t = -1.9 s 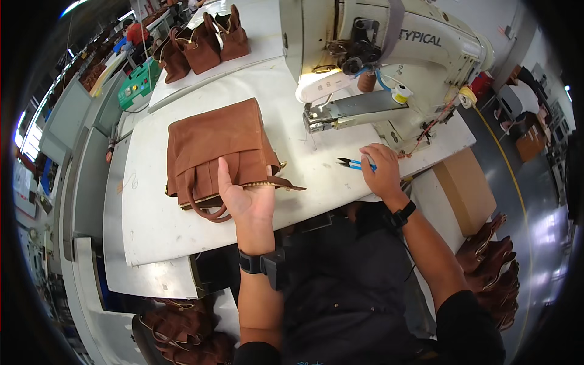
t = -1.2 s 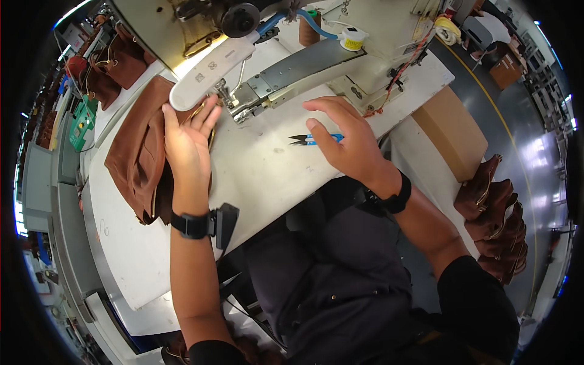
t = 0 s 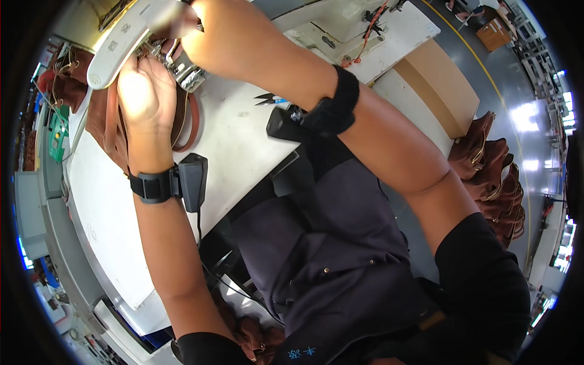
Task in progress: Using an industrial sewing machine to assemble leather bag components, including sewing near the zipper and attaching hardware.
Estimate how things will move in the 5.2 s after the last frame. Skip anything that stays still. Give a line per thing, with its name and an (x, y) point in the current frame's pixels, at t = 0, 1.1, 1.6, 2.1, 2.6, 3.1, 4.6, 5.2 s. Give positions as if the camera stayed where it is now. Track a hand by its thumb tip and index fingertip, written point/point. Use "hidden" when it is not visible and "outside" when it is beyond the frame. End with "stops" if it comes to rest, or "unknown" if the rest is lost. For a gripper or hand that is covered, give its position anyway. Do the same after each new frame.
brown leather zippered handbag: (109, 123) (125, 99) (116, 99) (111, 125) (118, 124) (116, 126) (127, 125) (122, 123)
left hand: (124, 43)/(143, 19) (159, 24)/(182, 8) (129, 49)/(167, 22) (131, 80)/(156, 52) (129, 90)/(155, 59) (132, 100)/(150, 66) (137, 86)/(154, 54) (145, 95)/(157, 71)
right hand: (189, 35)/(186, 40) (201, 26)/(209, 20) (207, 35)/(208, 36) (195, 49)/(194, 52) (193, 49)/(185, 46) (194, 43)/(179, 44) (169, 62)/(177, 48) (183, 45)/(190, 45)

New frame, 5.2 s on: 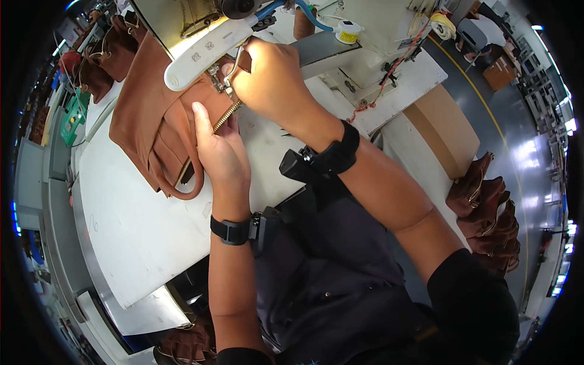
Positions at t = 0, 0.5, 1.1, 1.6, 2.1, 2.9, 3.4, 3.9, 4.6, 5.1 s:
brown leather zippered handbag: (162, 123) (156, 125) (162, 125) (180, 126) (168, 118) (165, 113) (187, 100) (173, 110) (168, 116) (150, 110)
left hand: (191, 104)/(202, 85) (193, 105)/(203, 87) (207, 105)/(204, 94) (271, 195)/(267, 183) (217, 125)/(227, 98) (220, 107)/(231, 88) (196, 133)/(203, 124) (214, 127)/(216, 108) (216, 124)/(211, 125) (214, 124)/(220, 105)
right hand: (232, 67)/(238, 69) (239, 76)/(241, 63) (239, 68)/(247, 57) (234, 68)/(241, 54) stops

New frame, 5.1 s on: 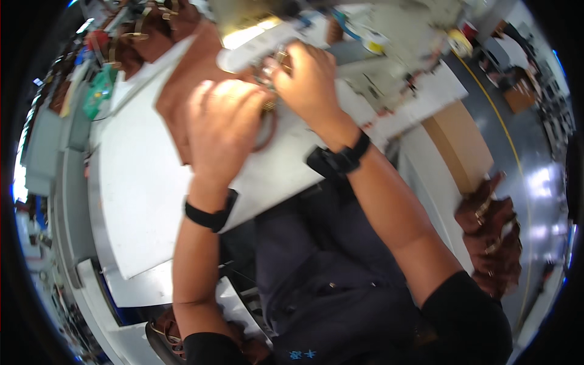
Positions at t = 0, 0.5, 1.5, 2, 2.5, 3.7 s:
brown leather zippered handbag: (193, 91) (218, 93) (222, 94) (213, 99) stops
left hand: (253, 111)/(262, 95) (198, 102)/(198, 101) (246, 114)/(263, 96) stops
right hand: (271, 63)/(282, 56) (288, 73)/(300, 67) (281, 64)/(288, 56) (383, 64)/(389, 36) outside outside

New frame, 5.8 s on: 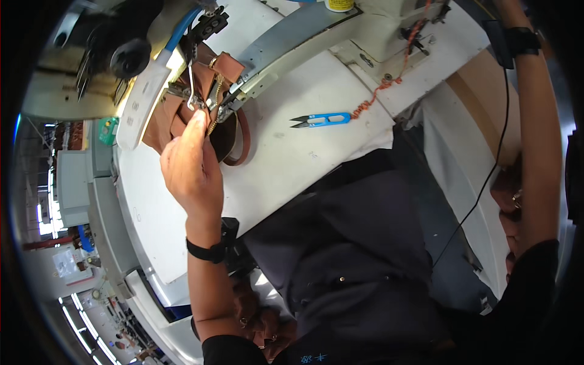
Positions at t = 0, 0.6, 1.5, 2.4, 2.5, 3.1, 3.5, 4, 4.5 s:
brown leather zippered handbag: (172, 126) (167, 135) (172, 128) (168, 138) (168, 138) (163, 145) (158, 145) (156, 143) (160, 144)
metal swing-down seam guide: (206, 26) (206, 26) (206, 26) (206, 26) (206, 26) (206, 26) (206, 26) (206, 26) (206, 73)
left hand: (200, 139)/(201, 119) (204, 143)/(209, 121) (204, 143)/(206, 121) (208, 144)/(213, 127) (208, 144)/(213, 127) (207, 145)/(211, 126) (203, 142)/(209, 122) (205, 131)/(206, 115) (207, 127)/(204, 117)

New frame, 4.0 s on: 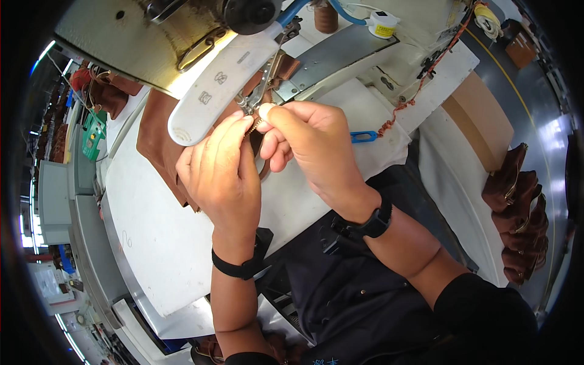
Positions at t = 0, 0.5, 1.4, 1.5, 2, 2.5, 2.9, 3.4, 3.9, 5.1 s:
brown leather zippered handbag: (181, 148) (187, 149) (180, 152) (180, 153) (181, 146) (180, 148) (184, 150) (176, 155) (178, 155) (201, 169)
left hand: (240, 139)/(248, 120) (244, 135)/(245, 122) (244, 135)/(246, 127) (244, 135)/(247, 127) (248, 136)/(248, 125) (243, 136)/(243, 127) (241, 134)/(244, 125) (243, 132)/(243, 123) (242, 132)/(243, 121) (214, 108)/(221, 92)
right hand: (270, 105)/(261, 127) (269, 92)/(265, 104) (254, 96)/(266, 110) (255, 96)/(266, 109) (256, 94)/(268, 109) (252, 94)/(261, 106) (256, 92)/(273, 111) (255, 93)/(264, 109) (257, 93)/(266, 111) (220, 174)/(214, 165)

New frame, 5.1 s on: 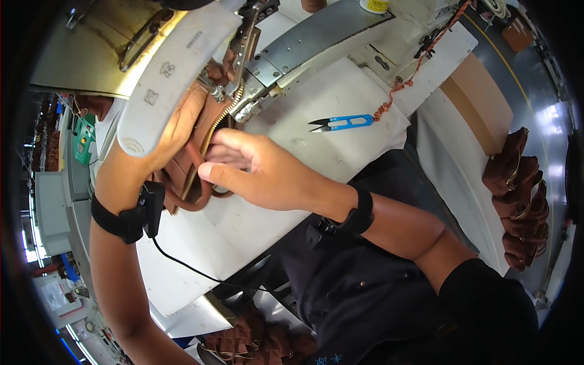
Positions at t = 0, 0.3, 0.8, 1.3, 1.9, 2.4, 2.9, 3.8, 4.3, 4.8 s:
brown leather zippered handbag: (182, 164) (190, 183) (186, 186) (247, 211) (252, 214) (248, 210) (249, 212) (258, 206) (256, 206) (255, 211)
metal swing-down seam guide: (243, 55) (243, 55) (245, 48) (247, 42) (251, 42) (250, 51) stops
left hand: (192, 97)/(200, 79) (204, 90)/(193, 80) (216, 105)/(215, 82) (215, 108)/(224, 107) (219, 104)/(227, 101) (204, 107)/(217, 106) (221, 103)/(231, 91) (225, 96)/(234, 86) (214, 104)/(214, 82) (212, 108)/(221, 98)
right hand: (200, 169)/(196, 159) (215, 158)/(221, 177) (232, 64)/(236, 87) (239, 69)/(258, 83) (246, 69)/(262, 80) unknown

